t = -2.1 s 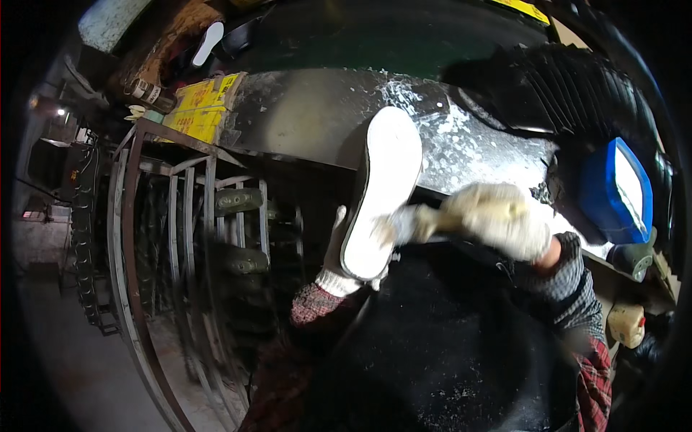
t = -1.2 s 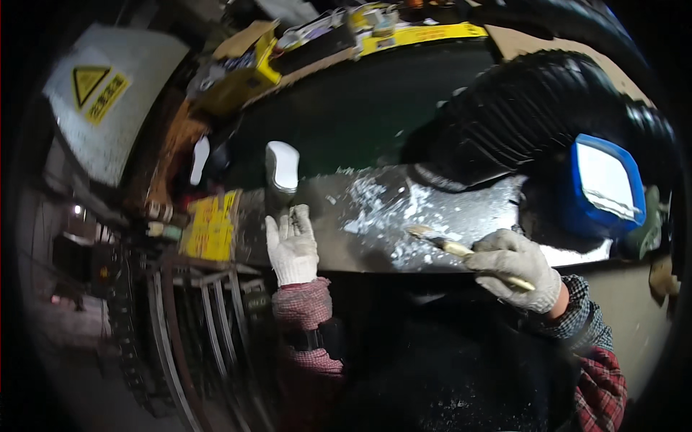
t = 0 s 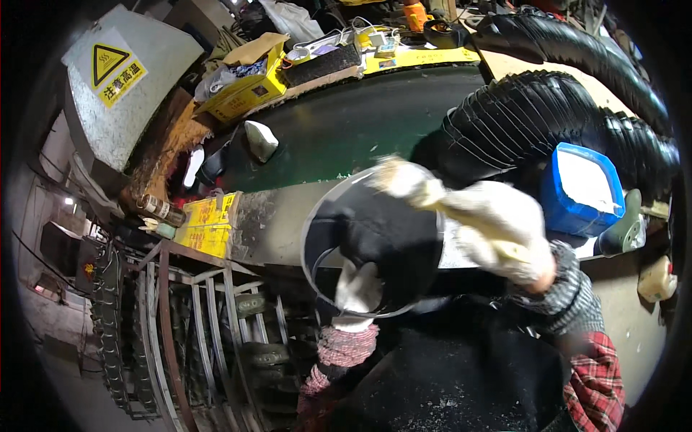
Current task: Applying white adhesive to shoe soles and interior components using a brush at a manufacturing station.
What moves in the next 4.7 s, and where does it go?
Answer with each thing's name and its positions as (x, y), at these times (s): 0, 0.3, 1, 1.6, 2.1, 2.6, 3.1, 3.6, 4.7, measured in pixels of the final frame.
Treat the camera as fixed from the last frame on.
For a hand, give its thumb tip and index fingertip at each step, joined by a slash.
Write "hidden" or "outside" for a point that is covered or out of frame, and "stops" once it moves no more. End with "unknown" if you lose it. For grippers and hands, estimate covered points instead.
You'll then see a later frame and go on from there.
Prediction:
wooden-handled glue brush: (430, 194) (393, 174) (385, 334) (508, 168) (466, 244) (432, 239) (444, 240) (594, 137) (392, 272)
black boot upper: (373, 243) (358, 239) (378, 214) (361, 246) (297, 170) (253, 149) stops
green shoe form with white sole: (251, 305) (251, 305) (251, 305) (251, 305) (251, 305) (251, 305) (263, 311) (298, 305) (371, 278)
left hand: (373, 265)/(371, 243) (382, 251)/(386, 237) (361, 242)/(368, 244) (356, 292)/(351, 271) (322, 209)/(320, 187) (274, 315)/(275, 311) (254, 312)/(264, 307) (297, 358)/(331, 311) (347, 305)/(387, 296)
right hand: (460, 235)/(455, 199) (409, 200)/(402, 171) (411, 350)/(398, 326) (529, 189)/(528, 165) (485, 257)/(481, 239) (453, 241)/(454, 231) (462, 243)/(461, 237) (613, 171)/(607, 155) (415, 266)/(412, 253)

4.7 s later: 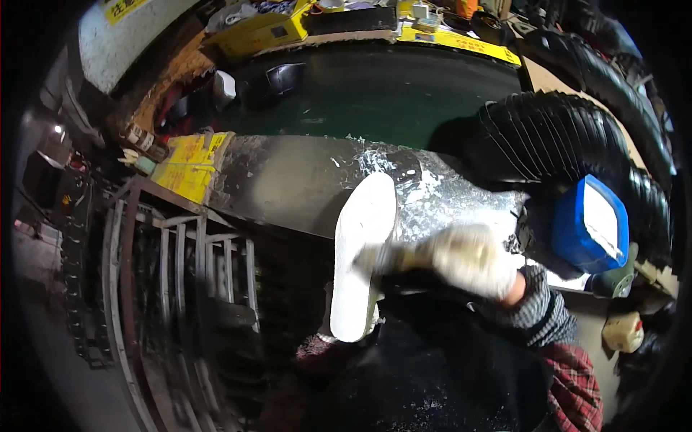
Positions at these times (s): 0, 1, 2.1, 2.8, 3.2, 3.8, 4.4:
wooden-handled glue brush: (402, 257) (387, 314) (480, 244) (618, 233) (606, 261) (461, 215) (474, 221)
green shoe form with white sole: (362, 254) (357, 248) (308, 70) stops
black boot upper: hidden hidden hidden (440, 165) (321, 248) (332, 222) (377, 206)
left hand: (332, 278)/(375, 276) (316, 270)/(360, 263) (296, 151)/(323, 155) (351, 137)/(396, 156) (335, 285)/(323, 248) (336, 242)/(335, 219) (348, 207)/(347, 224)
right hand: (432, 258)/(428, 242) (419, 328)/(408, 307) (484, 275)/(484, 255) (624, 239)/(622, 235) (616, 266)/(614, 259) (491, 211)/(479, 204) (490, 232)/(484, 219)

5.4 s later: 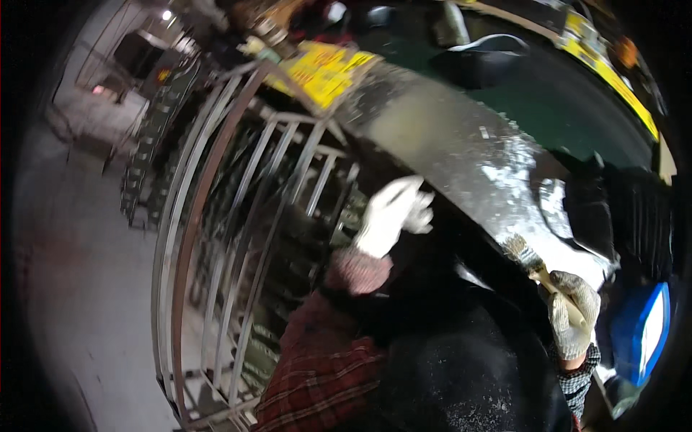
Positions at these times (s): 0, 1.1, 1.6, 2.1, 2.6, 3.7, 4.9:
wooden-handled glue brush: (538, 272) (653, 273) hidden (546, 200) (546, 196) (521, 263) (617, 339)
green shoe form with white sole: hidden (371, 221) (417, 192) (443, 220) (457, 236) (463, 226) (445, 30)
left hand: (406, 190)/(414, 182) (360, 265)/(395, 255) (424, 230)/(470, 250) (419, 233)/(463, 254) (423, 235)/(464, 257) (421, 228)/(464, 247) (559, 183)/(559, 198)
right hand: (553, 297)/(561, 282) (649, 318)/(657, 296) unknown

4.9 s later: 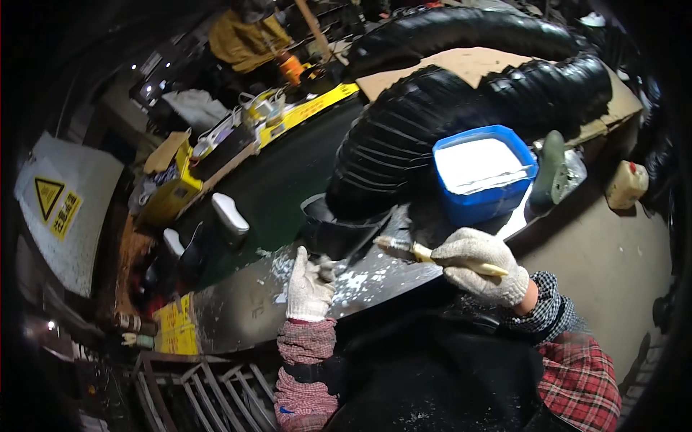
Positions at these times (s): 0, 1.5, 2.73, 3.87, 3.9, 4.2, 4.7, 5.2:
wooden-handled glue brush: (424, 254) (353, 246) (372, 252) (355, 302) (356, 301) (364, 280) (522, 157) (355, 307)
black boot upper: (341, 229) (303, 310) (298, 297) (222, 221) stops
green shoe form with white sole: hidden hidden hidden outside (281, 430) (270, 394) (323, 321) (324, 335)
left hand: (307, 253)/(319, 257) (305, 330)/(308, 327) (298, 304)/(314, 294) (272, 429)/(281, 431) (271, 427)/(280, 427) (277, 419)/(297, 385) (301, 352)/(333, 306) (302, 365)/(341, 349)
right hand: (448, 274)/(439, 257) (366, 246)/(362, 238) (403, 260)/(394, 245) (366, 299)/(364, 291) (367, 301)/(366, 291) (373, 283)/(369, 273) (516, 148)/(517, 150) (375, 322)/(363, 304)

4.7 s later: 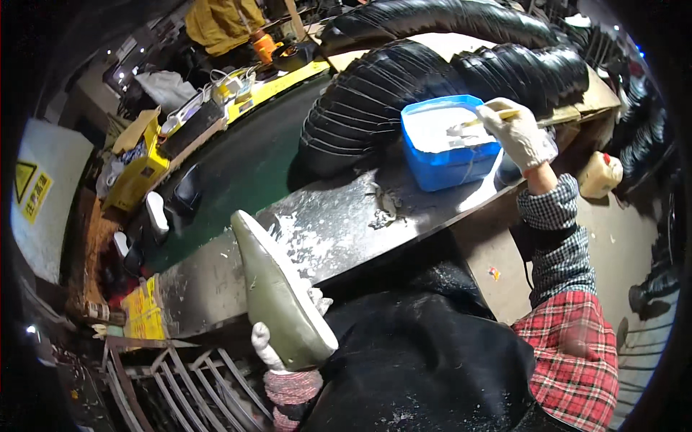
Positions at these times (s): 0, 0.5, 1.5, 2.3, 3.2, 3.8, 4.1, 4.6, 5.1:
wooden-handled glue brush: (489, 119) (313, 269) (278, 306) (292, 283) (356, 225) hidden hidden hidden hidden
green shoe form with white sole: (281, 294) (283, 313) (274, 302) (271, 316) (215, 252) (164, 207) stops
black boot upper: hidden hidden hidden hidden hidden hidden (299, 159) (221, 275) (238, 268)
left hand: (257, 329)/(292, 278) (265, 350)/(305, 330) (266, 328)/(289, 307) (272, 348)/(297, 326) (194, 285)/(216, 278) (307, 139)/(318, 156) (258, 138)/(270, 154) (247, 303)/(241, 292) (212, 285)/(201, 270)
right hand: (483, 109)/(484, 113) (336, 286)/(322, 265) (280, 294)/(292, 298) (324, 293)/(299, 286) (356, 226)/(333, 206) (430, 171)/(423, 160) (208, 263)/(199, 253) (296, 287)/(287, 277) (363, 276)/(355, 265)

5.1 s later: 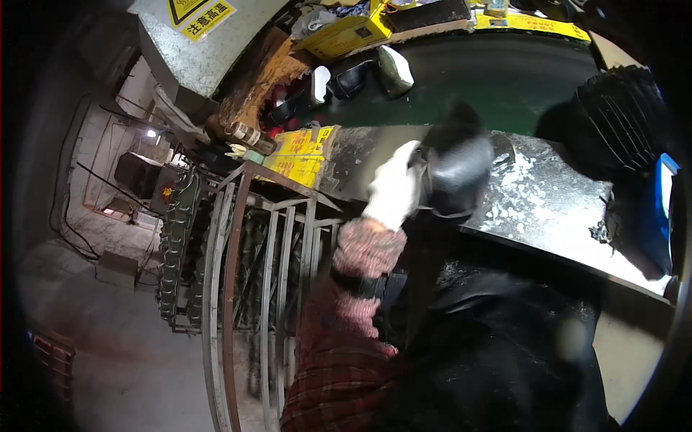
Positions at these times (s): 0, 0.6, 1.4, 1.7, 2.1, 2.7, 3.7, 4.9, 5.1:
wooden-handled glue brush: hidden hidden (582, 196) (493, 179) (611, 239) (575, 314) (564, 231) hidden hidden
black boot upper: (454, 167) (488, 192) (461, 204) (501, 193) (499, 174) (483, 199) (400, 75) stops
green shoe form with white sole: hidden hidden hidden hidden hidden hidden hidden (466, 229) (507, 229)
left hand: (418, 167)/(412, 145) (488, 228)/(494, 224) (481, 237)/(484, 243) (482, 236)/(486, 240) (463, 210)/(472, 210) (486, 235)/(497, 232) (390, 208)/(392, 198) (434, 256)/(480, 231) (464, 239)/(516, 223)

